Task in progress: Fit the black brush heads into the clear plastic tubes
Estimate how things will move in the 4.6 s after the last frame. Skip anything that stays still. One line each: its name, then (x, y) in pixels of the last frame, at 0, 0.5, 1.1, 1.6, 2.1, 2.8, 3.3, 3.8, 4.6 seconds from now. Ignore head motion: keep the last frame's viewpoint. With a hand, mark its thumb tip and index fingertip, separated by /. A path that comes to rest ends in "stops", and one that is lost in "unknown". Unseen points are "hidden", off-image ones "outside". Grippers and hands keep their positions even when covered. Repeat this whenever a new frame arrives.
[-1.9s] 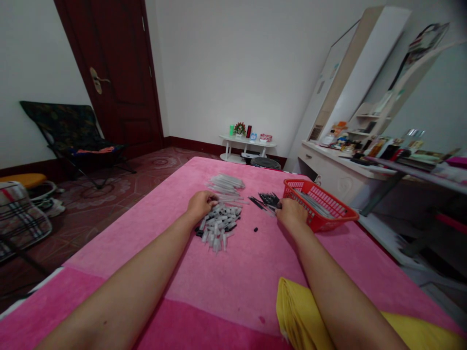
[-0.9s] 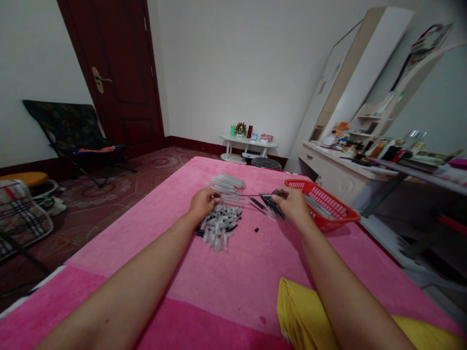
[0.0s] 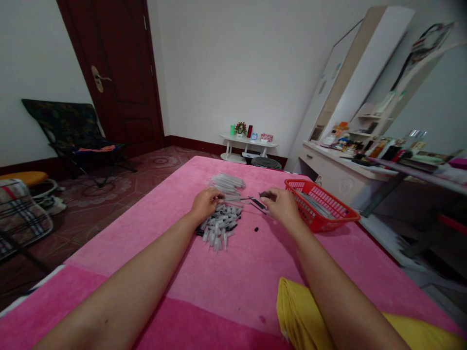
clear plastic tube: (229, 197) (216, 185) (230, 196) (233, 197) (234, 198) stops
small black tip: (256, 229) (255, 229) (252, 198) (253, 198) (252, 199) (250, 201) (249, 202) (248, 202) hidden
left hand: (221, 201)/(224, 199) (214, 191)/(216, 188) (224, 200)/(227, 197) (226, 201)/(230, 199) stops
right hand: (261, 198)/(260, 197) (261, 229)/(254, 227) (254, 202)/(253, 204) (254, 199)/(256, 198) (253, 203)/(254, 199) (251, 203)/(249, 201) (251, 203)/(248, 202) (249, 204)/(249, 204) (248, 202)/(251, 207)

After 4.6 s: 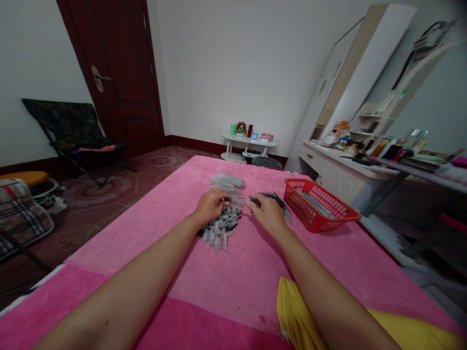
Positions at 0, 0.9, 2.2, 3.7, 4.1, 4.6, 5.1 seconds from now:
clear plastic tube: (235, 200) (235, 200) (211, 185) (233, 196) (239, 197) (318, 191) hidden
left hand: (228, 202)/(231, 200) (226, 201)/(231, 200) (225, 186)/(223, 185) (242, 195)/(232, 196) (241, 192)/(237, 193) (219, 191)/(220, 189) (224, 202)/(229, 200)
right hand: (248, 201)/(251, 207) (247, 201)/(248, 214) (246, 200)/(249, 198) (246, 203)/(248, 204) (246, 200)/(246, 205) (321, 190)/(326, 192) (289, 191)/(287, 190)

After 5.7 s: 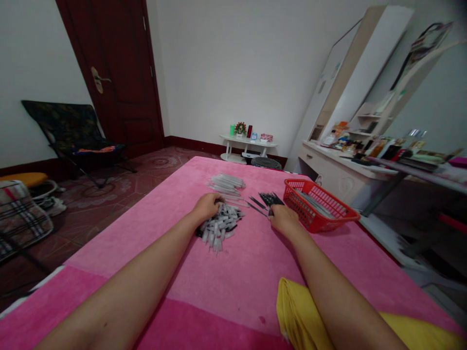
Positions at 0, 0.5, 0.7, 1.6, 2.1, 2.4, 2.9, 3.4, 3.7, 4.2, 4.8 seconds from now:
clear plastic tube: (225, 201) (226, 196) (227, 196) (229, 198) (217, 186) (213, 182) (216, 184) (218, 192) (226, 197) (234, 201) (235, 201)
thin black refill: (260, 211) (258, 202) (256, 200) (254, 201) hidden hidden hidden hidden hidden hidden hidden
small black tip: hidden hidden hidden hidden hidden (233, 226) (231, 227) (237, 219) (246, 207) (250, 204) (250, 205)
left hand: (220, 205)/(225, 203) (218, 199)/(224, 195) (218, 198)/(225, 195) (222, 202)/(228, 198) (219, 192)/(221, 190) (216, 189)/(215, 187) (219, 191)/(218, 189) (222, 196)/(223, 193) (226, 202)/(230, 198) (225, 205)/(232, 202) (226, 206)/(233, 202)
right hand: (272, 215)/(272, 215) (272, 204)/(267, 201) (271, 202)/(267, 200) (269, 202)/(264, 201) (248, 202)/(250, 196) (236, 227)/(232, 226) (234, 230)/(227, 224) (235, 224)/(234, 223) (246, 210)/(245, 207) (252, 208)/(251, 204) (252, 208)/(250, 206)

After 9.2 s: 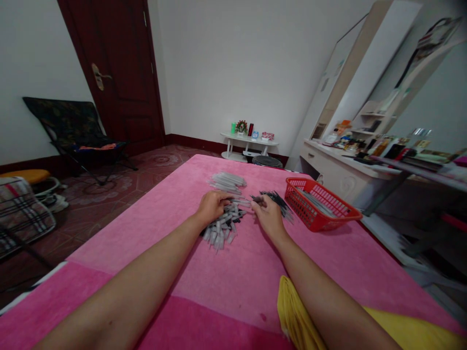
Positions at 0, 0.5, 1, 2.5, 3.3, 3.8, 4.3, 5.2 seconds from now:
clear plastic tube: (238, 199) (238, 199) (238, 199) (216, 177) (212, 181) (220, 188) (225, 191) (237, 197)
small black tip: hidden hidden hidden (212, 166) (202, 174) (208, 180) (210, 182) hidden
left hand: (228, 202)/(236, 198) (228, 203)/(236, 198) (228, 203)/(236, 199) (225, 187)/(222, 184) (228, 186)/(223, 184) (235, 189)/(230, 187) (238, 192)/(235, 191) (246, 198)/(236, 194)
right hand: (253, 201)/(253, 206) (253, 201)/(253, 209) (252, 202)/(252, 211) (248, 213)/(244, 208) (253, 205)/(255, 200) (250, 203)/(252, 201) (249, 202)/(249, 199) (248, 207)/(251, 206)

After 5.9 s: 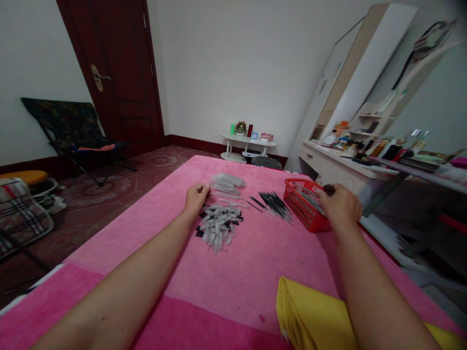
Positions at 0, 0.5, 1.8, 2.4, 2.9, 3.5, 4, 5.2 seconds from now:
clear plastic tube: hidden (227, 198) (223, 190) (228, 195) (231, 197) (216, 184) (220, 186) (231, 198)
thin black refill: hidden (253, 206) (256, 196) (256, 199) (251, 199) hidden hidden hidden
small black tip: hidden hidden hidden hidden hidden hidden (245, 216) (253, 203)
left hand: (211, 185)/(211, 193) (224, 203)/(232, 197) (214, 195)/(221, 191) (217, 198)/(225, 195) (220, 199)/(228, 197) (214, 190)/(217, 186) (216, 193)/(220, 189) (224, 203)/(231, 201)
right hand: (318, 189)/(324, 187) (264, 210)/(259, 204) (271, 204)/(265, 199) (275, 205)/(268, 200) (265, 198)/(261, 190) (240, 222)/(235, 210) (246, 220)/(244, 217) (254, 206)/(251, 204)

